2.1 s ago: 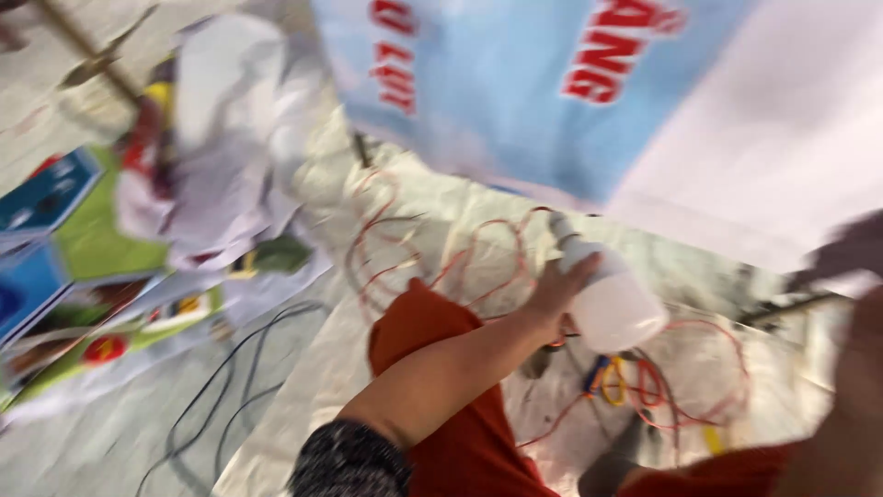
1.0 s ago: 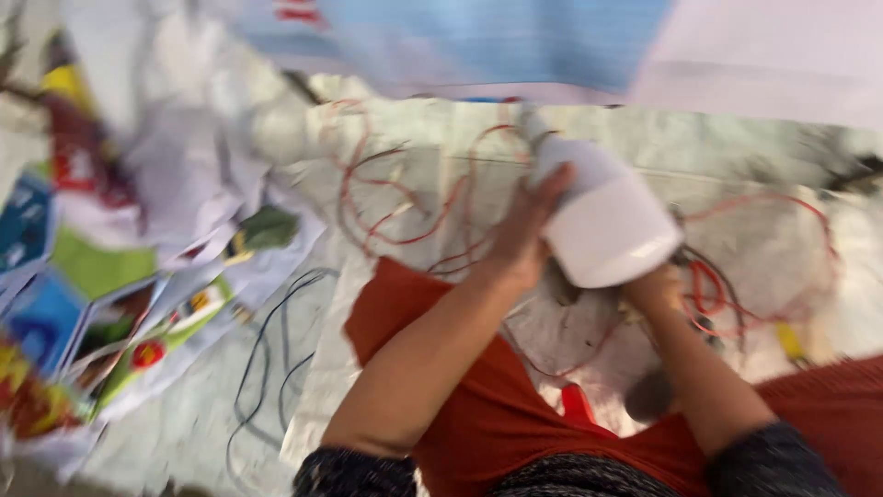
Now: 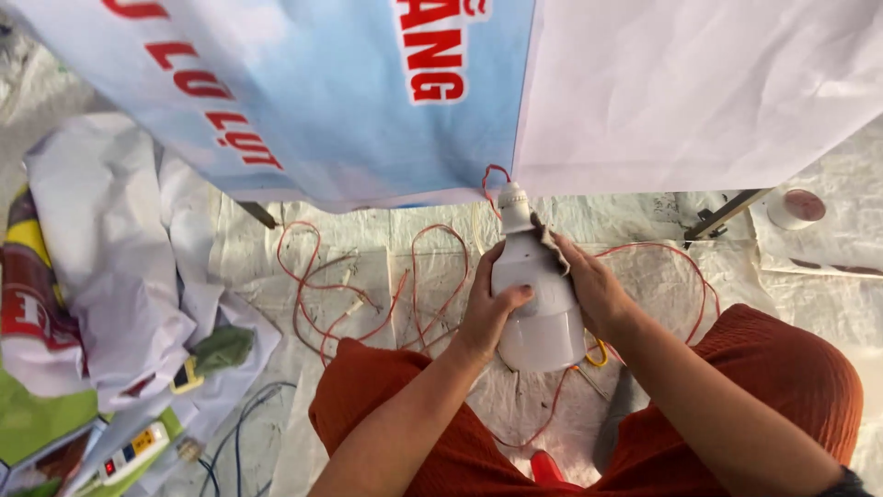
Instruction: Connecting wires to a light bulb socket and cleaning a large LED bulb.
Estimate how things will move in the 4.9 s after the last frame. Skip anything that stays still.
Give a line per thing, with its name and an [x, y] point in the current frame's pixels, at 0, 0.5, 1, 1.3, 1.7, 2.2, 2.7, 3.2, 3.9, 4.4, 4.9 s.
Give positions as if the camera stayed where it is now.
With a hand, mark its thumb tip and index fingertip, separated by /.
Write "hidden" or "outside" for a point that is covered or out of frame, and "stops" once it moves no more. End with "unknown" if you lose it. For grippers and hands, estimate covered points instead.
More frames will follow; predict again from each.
large white LED bulb with red-wired socket: [534, 293] [504, 284] [509, 306] [509, 301] [513, 295] [510, 300] [513, 302] [513, 300] [500, 295] stops
gray-brown cleaning rag: [553, 246] [529, 302] [540, 300] [537, 314] [542, 322] [544, 328] [547, 338] [546, 336] [538, 311] stops
left hand: [533, 287]/[510, 242] [502, 277]/[479, 235] [494, 305]/[491, 249] [503, 307]/[496, 248] [530, 332]/[512, 254] [534, 336]/[510, 257] [525, 339]/[512, 264] [526, 337]/[514, 264] [514, 321]/[490, 260] stops
right hand: [562, 246]/[544, 234] [523, 282]/[523, 248] [547, 275]/[523, 295] [537, 295]/[526, 277] [517, 318]/[530, 250] [547, 296]/[534, 263] [528, 310]/[518, 278] [541, 293]/[520, 284] [532, 297]/[517, 281] [535, 297]/[520, 285] [545, 305]/[531, 290]

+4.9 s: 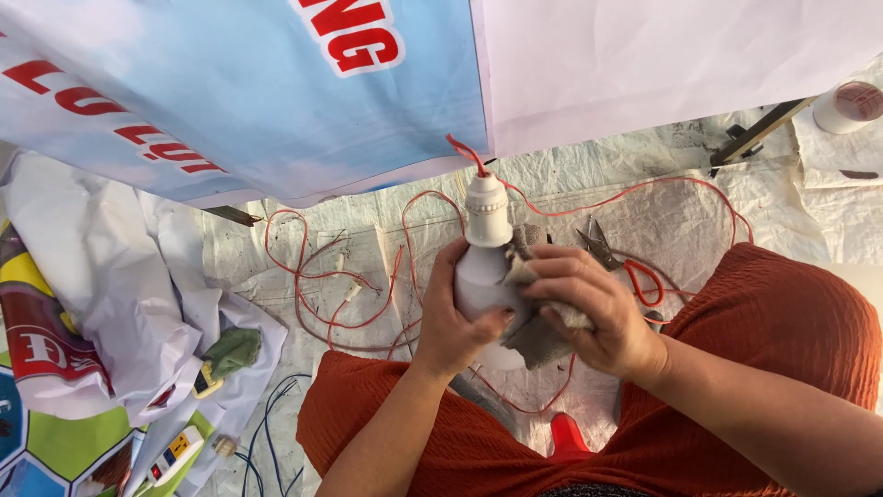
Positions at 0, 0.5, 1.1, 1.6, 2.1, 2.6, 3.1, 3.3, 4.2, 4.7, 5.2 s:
large white LED bulb with red-wired socket: [488, 283] [493, 291] [494, 293] [502, 307] [503, 301] [501, 336] [488, 379] [462, 355] [468, 339] [459, 318] [451, 309]
gray-brown cleaning rag: [535, 315] [549, 272] [554, 320] [572, 342] [561, 331] [552, 354] [533, 370] [504, 354] [508, 346] [537, 305] [494, 280]
left hand: [511, 315]/[475, 239] [454, 281]/[462, 232] [474, 282]/[465, 238] [480, 290]/[473, 239] [488, 275]/[478, 253] [496, 281]/[486, 255] [472, 260]/[482, 269] [442, 248]/[461, 260] [422, 271]/[446, 281] [371, 269]/[401, 284] [357, 241]/[387, 257]
right hand: [540, 305]/[524, 285] [542, 276]/[525, 227] [551, 286]/[508, 231] [530, 265]/[507, 235] [520, 270]/[521, 234] [493, 307]/[506, 247] [490, 354]/[484, 304] [497, 357]/[484, 286] [507, 318]/[486, 291] [541, 293]/[522, 291] [488, 331]/[484, 278]

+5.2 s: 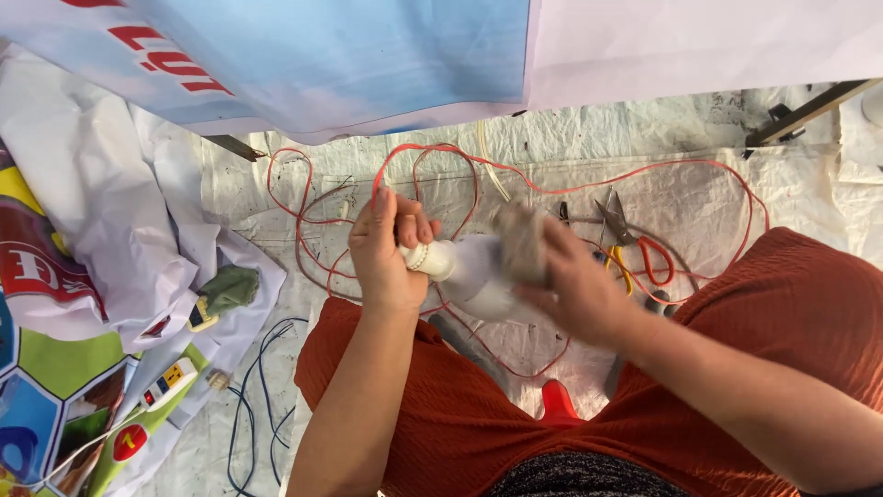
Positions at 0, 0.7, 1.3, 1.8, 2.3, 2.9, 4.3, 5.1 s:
large white LED bulb with red-wired socket: [476, 272] [469, 272] [490, 257] [474, 256] [482, 268] [493, 275] [479, 265] [475, 258]
gray-brown cleaning rag: [521, 246] [495, 282] [565, 282] [522, 269] [530, 253] [559, 249] [535, 276] [544, 263]
left hand: [382, 191]/[412, 211] [361, 188]/[389, 204] [340, 194]/[370, 183] [391, 192]/[391, 200] [402, 190]/[400, 202] [405, 193]/[405, 207] [397, 191]/[400, 207] [394, 189]/[399, 207]
right hand: [511, 299]/[510, 243] [503, 292]/[481, 244] [563, 227]/[552, 212] [511, 303]/[487, 270] [532, 279]/[508, 237] [531, 271]/[530, 256] [529, 300]/[506, 299] [514, 306]/[501, 307]

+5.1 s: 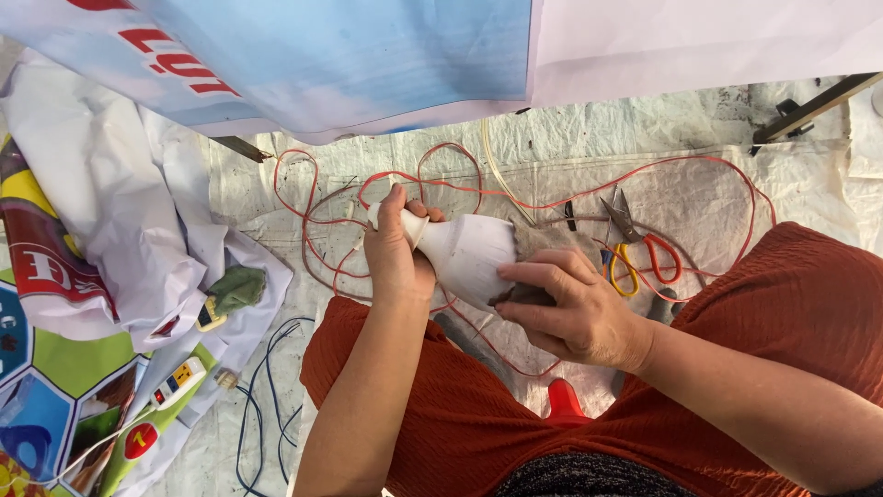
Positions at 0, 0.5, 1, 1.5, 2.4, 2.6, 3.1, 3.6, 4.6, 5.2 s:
large white LED bulb with red-wired socket: [476, 258] [484, 262] [493, 267] [472, 250] [487, 245] [494, 243] [501, 248] [494, 240] [486, 243] [488, 245]
gray-brown cleaning rag: [545, 262] [554, 255] [566, 249] [562, 234] [573, 260] [578, 263] [554, 330] [546, 308] [577, 257] [547, 298]
left hand: [396, 189]/[401, 207] [388, 190]/[395, 202] [388, 192]/[395, 200] [382, 188]/[389, 197] [373, 184]/[383, 194] [374, 185]/[387, 196] [387, 194]/[391, 194] [405, 188]/[424, 186] [406, 187]/[435, 195] [444, 199]/[437, 199]
right hand: [515, 306]/[502, 306] [518, 276]/[523, 212] [549, 232]/[533, 208] [507, 334]/[474, 296] [546, 296]/[560, 192] [534, 302]/[565, 188] [586, 213]/[537, 243] [566, 260]/[568, 199] [534, 289]/[551, 196] [511, 320]/[521, 216]

